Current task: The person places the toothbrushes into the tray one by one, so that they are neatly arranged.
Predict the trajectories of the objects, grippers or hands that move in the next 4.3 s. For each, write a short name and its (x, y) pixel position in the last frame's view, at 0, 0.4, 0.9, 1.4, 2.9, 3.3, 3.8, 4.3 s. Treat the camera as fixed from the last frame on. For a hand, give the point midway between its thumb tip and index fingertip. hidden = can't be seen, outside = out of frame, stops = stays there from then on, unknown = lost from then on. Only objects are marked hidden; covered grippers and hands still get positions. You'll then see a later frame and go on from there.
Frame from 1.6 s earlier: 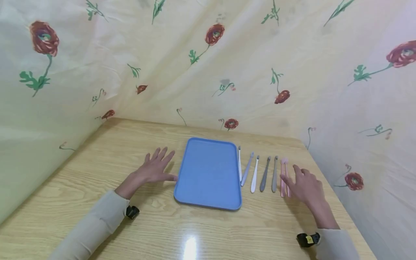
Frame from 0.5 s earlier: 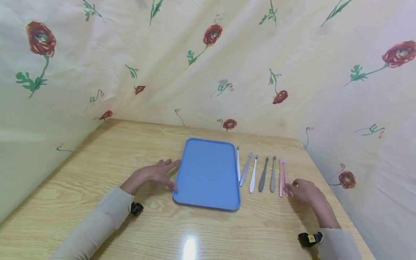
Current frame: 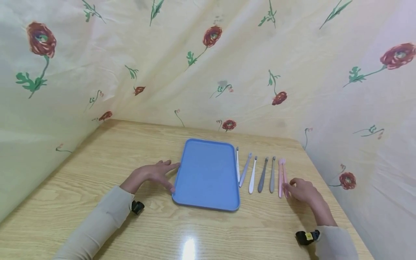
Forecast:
pink toothbrush: (285, 178) (285, 178) (285, 178) (285, 179) (290, 179) (290, 179) (289, 176) (281, 164)
right hand: (295, 184) (295, 181) (294, 181) (294, 177) (294, 178) (295, 178) (293, 173) (285, 163)

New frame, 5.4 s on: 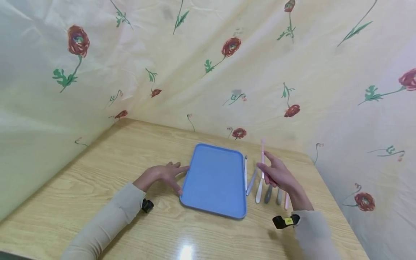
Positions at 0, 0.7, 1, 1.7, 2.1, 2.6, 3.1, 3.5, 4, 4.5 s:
pink toothbrush: (263, 159) (241, 158) (235, 158) (215, 159) (207, 160) (201, 163) (196, 165) (194, 168) stops
right hand: (266, 157) (246, 157) (239, 157) (219, 158) (210, 159) (204, 162) (199, 165) (197, 168) stops

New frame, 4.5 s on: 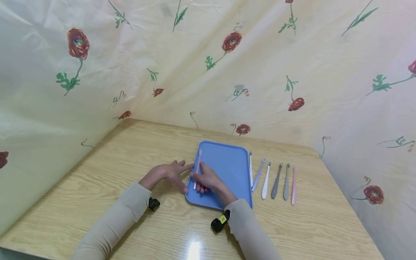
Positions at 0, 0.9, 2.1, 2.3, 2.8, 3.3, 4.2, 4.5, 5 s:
right hand: (200, 169) (214, 157) (263, 152) (271, 153) (292, 155) (304, 163) (306, 177) (303, 180) (302, 182)

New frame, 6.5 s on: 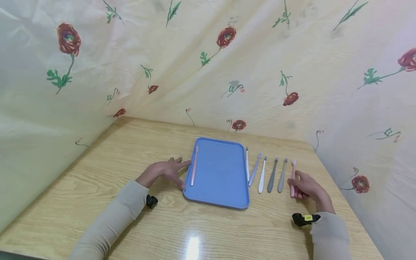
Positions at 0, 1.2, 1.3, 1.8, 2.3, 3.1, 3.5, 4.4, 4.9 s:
pink toothbrush: (293, 179) (286, 160) (284, 159) (271, 153) (262, 151) (239, 151) (229, 151) (211, 157) (205, 161)
right hand: (295, 179) (291, 156) (288, 155) (275, 148) (265, 147) (244, 147) (233, 147) (215, 154) (209, 159)

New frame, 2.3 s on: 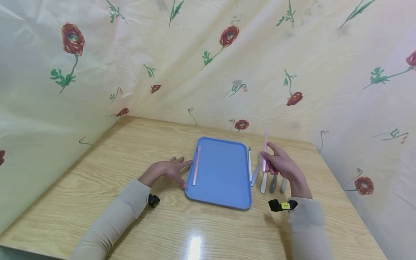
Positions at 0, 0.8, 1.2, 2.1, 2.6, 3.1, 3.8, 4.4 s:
pink toothbrush: (265, 152) (242, 151) (231, 151) (213, 157) (207, 161) (204, 165) stops
right hand: (268, 147) (247, 147) (235, 147) (217, 154) (211, 159) (207, 162) stops

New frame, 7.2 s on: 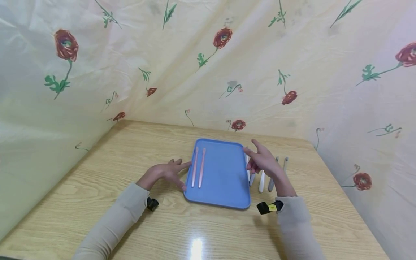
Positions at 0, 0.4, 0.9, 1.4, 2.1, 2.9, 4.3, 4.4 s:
light gray toothbrush: (285, 167) (285, 167) (285, 167) (285, 167) (285, 167) (279, 174) (279, 168) (277, 164)
right hand: (255, 143) (269, 145) (282, 147) (290, 153) (292, 163) (292, 170) (289, 164) (287, 161)

